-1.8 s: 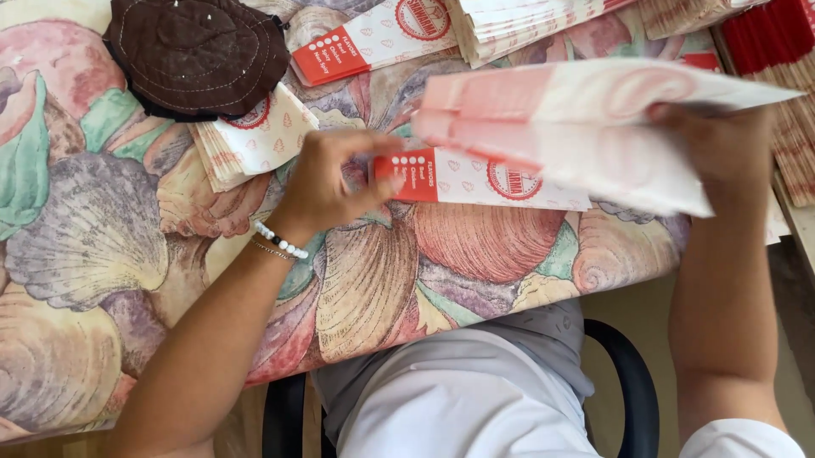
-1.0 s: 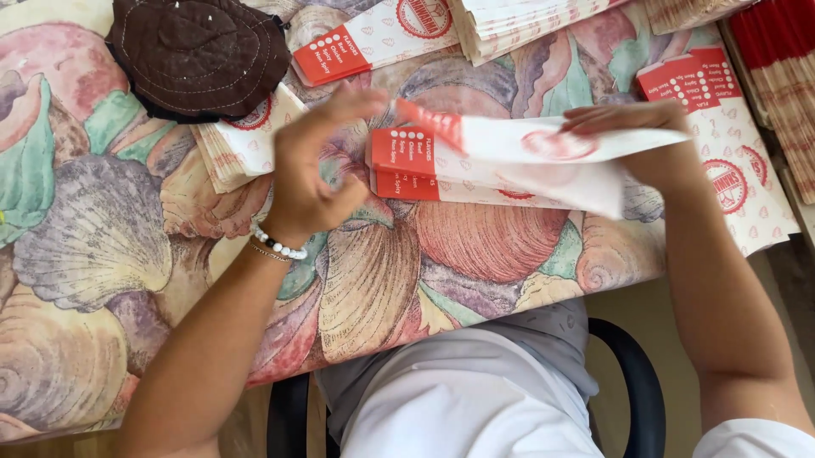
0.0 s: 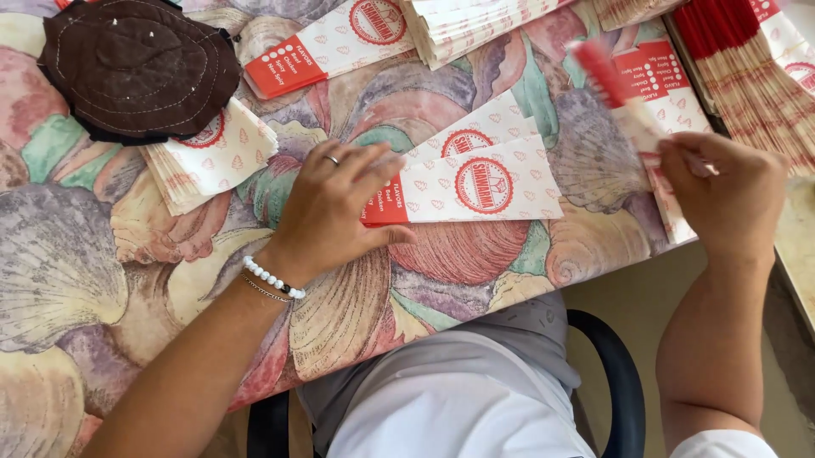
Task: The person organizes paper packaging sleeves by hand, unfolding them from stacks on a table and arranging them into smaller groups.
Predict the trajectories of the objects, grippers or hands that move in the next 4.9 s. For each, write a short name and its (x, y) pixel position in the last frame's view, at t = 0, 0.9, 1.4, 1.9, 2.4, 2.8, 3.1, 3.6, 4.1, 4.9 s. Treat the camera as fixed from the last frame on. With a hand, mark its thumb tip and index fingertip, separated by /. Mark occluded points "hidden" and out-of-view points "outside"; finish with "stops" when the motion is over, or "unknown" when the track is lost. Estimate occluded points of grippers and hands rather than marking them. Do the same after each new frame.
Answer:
red and white paper sleeve: (637, 127) (480, 160) (533, 158) (563, 143) (636, 145) (543, 119) (453, 183) (453, 183) (453, 183) hidden
red and white paper sleeve: hidden hidden hidden hidden (627, 106) (627, 106) (627, 106) (631, 126) (513, 201) (491, 176)
left hand: (419, 243)/(401, 161) (371, 166)/(360, 155) (367, 170)/(360, 162) (338, 169)/(364, 161) (377, 185)/(393, 163) (344, 162)/(364, 132) (410, 212)/(427, 174) (404, 183)/(399, 136) (403, 177)/(409, 162) (375, 166)/(362, 145)
right hand: (667, 141)/(671, 137) (548, 133)/(576, 109) (628, 133)/(649, 113) (630, 130)/(653, 103) (629, 145)/(617, 120) (624, 156)/(611, 136) (592, 213)/(591, 132) (667, 171)/(666, 163) (561, 180)/(552, 173) (611, 150)/(628, 129)

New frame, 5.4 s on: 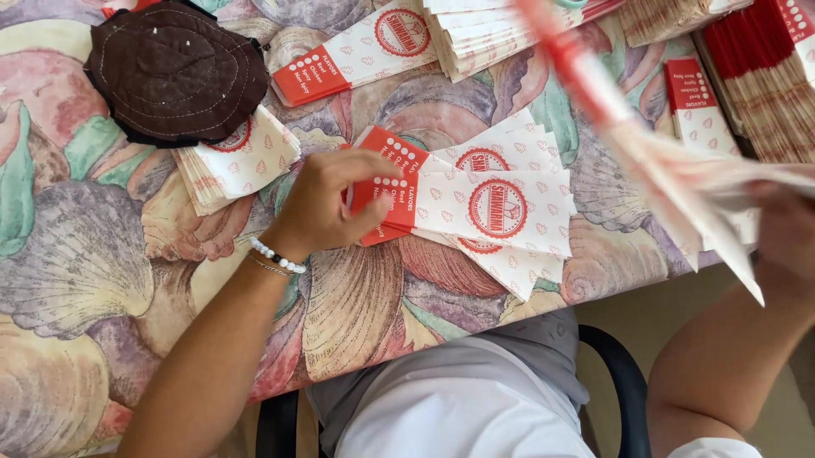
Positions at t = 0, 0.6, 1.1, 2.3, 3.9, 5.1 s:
red and white paper sleeve: (596, 177) (746, 140) (487, 193) (466, 207) hidden hidden
red and white paper sleeve: (703, 134) (703, 134) (703, 134) (678, 145) (692, 187) (554, 180)
left hand: (389, 194)/(405, 174) (417, 207)/(419, 188) (445, 218)/(465, 168) (451, 223)/(425, 125) (398, 149)/(415, 151) (400, 165)/(397, 112)

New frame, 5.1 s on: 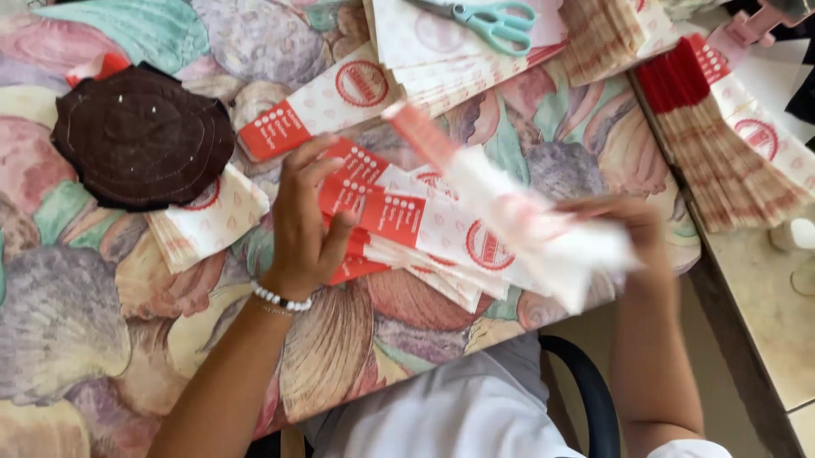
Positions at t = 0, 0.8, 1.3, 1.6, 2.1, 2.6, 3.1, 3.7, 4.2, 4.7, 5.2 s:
red and white paper sleeve: (509, 210) (465, 248) stops
red and white paper sleeve: hidden outside outside outside (510, 216) (526, 195) (545, 156) stops
left hand: (358, 213)/(354, 160) (418, 245)/(435, 203) (411, 237)/(425, 196) (401, 205)/(406, 167) (447, 164)/(481, 126) (441, 180)/(446, 176) (497, 154)/(509, 141) (483, 177)/(497, 173) (479, 193)/(501, 187) stops
right hand: (612, 240)/(586, 220) (656, 26)/(652, 30) (648, 27)/(652, 27) (748, 0)/(733, 11) (642, 170)/(653, 158) (630, 151)/(644, 152) (610, 182)/(612, 152) (566, 198)/(552, 192) (581, 207)/(557, 200) (592, 213)/(568, 199) (553, 174)/(523, 145)

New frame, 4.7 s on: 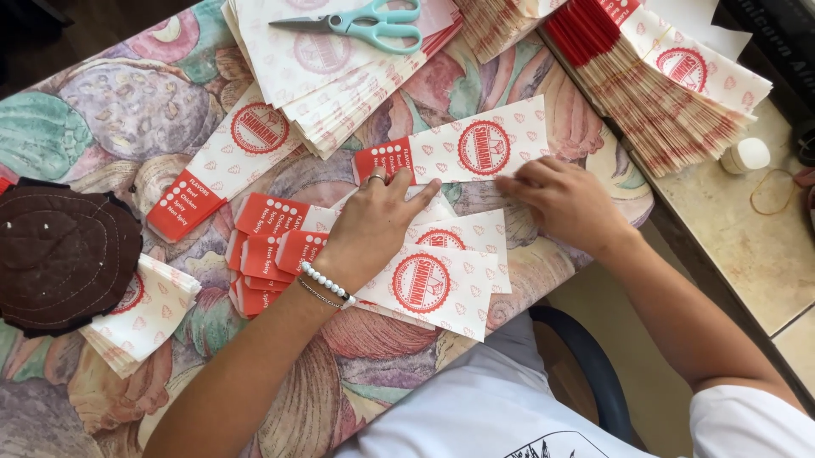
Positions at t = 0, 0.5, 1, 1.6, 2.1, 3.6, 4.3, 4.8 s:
red and white paper sleeve: (458, 150) (459, 150) (463, 152) (462, 149) (456, 151) (468, 172) (487, 192) (468, 220)
left hand: (400, 216)/(429, 193) (401, 210)/(429, 193) (404, 196)/(432, 183) (407, 180)/(434, 171) (405, 194)/(444, 179) (334, 211)/(324, 177) (270, 243)/(267, 229) (280, 299)/(253, 222)
right hand: (524, 193)/(498, 184) (473, 166)/(433, 144) (548, 129)/(523, 106) (524, 186)/(498, 181) (487, 161)/(445, 140) (521, 155)/(534, 95) (590, 151)/(602, 130) (524, 185)/(532, 161)

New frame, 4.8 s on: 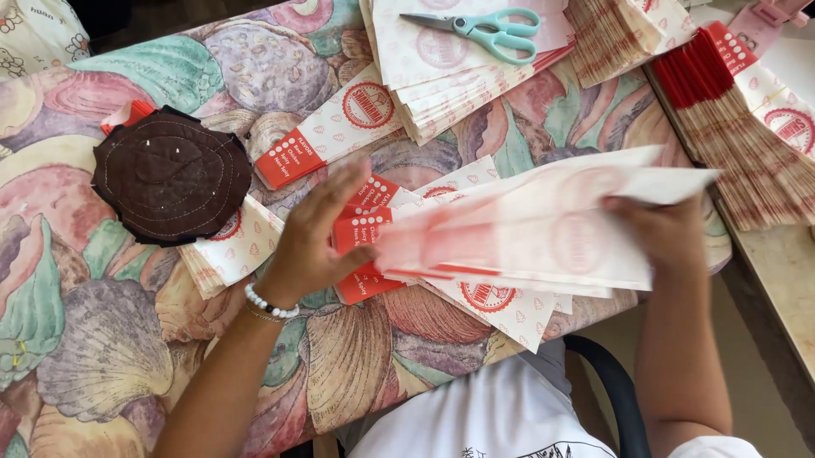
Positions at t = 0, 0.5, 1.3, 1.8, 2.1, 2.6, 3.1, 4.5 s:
red and white paper sleeve: (541, 229) (670, 207) (465, 245) stops
red and white paper sleeve: hidden hidden outside outside (614, 95) (600, 152) stops
left hand: (380, 255)/(373, 180) (400, 243)/(419, 218) (426, 253)/(446, 214) (429, 256)/(441, 210) (481, 198)/(494, 164) (539, 159)/(576, 163) (535, 162)/(571, 174) (542, 173)/(573, 177)
right hand: (609, 206)/(622, 185) (795, 210)/(770, 168) (641, 31)/(658, 16) (687, 12)/(675, 15) (708, 152)/(694, 165) (634, 216)/(631, 201) (631, 234)/(609, 206) (624, 226)/(609, 203)

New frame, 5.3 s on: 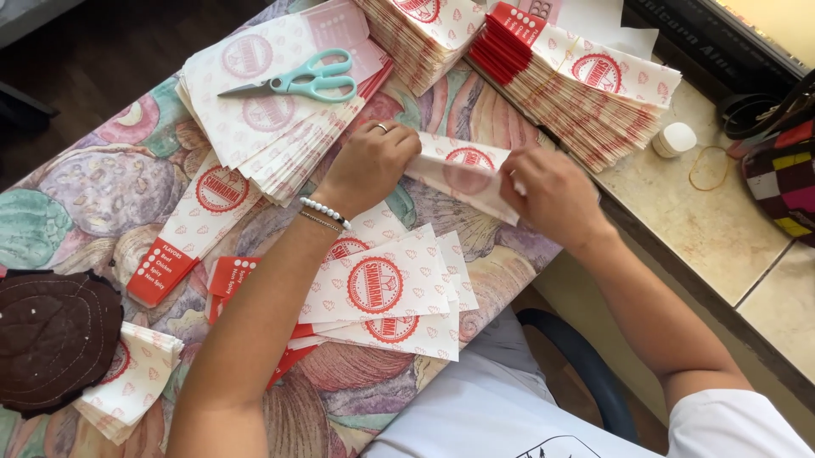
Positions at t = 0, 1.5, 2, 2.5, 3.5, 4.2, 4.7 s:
red and white paper sleeve: (448, 165) (478, 175) (378, 281) (430, 178) (315, 307) stops
red and white paper sleeve: hidden hidden (376, 36) (376, 36) (404, 7) (316, 201) (330, 220)
left hand: (408, 147)/(410, 152) (207, 315)/(228, 303) (231, 305)/(223, 267) (268, 317)/(279, 287) (280, 329)/(277, 281) (231, 262)/(213, 233) (249, 258)/(253, 250)
right hand: (502, 178)/(503, 176) (548, 151)/(556, 130) (448, 226)/(444, 219) (567, 203)/(510, 169) (461, 23)/(448, 22) (407, 173)/(412, 154) (416, 179)/(412, 140)

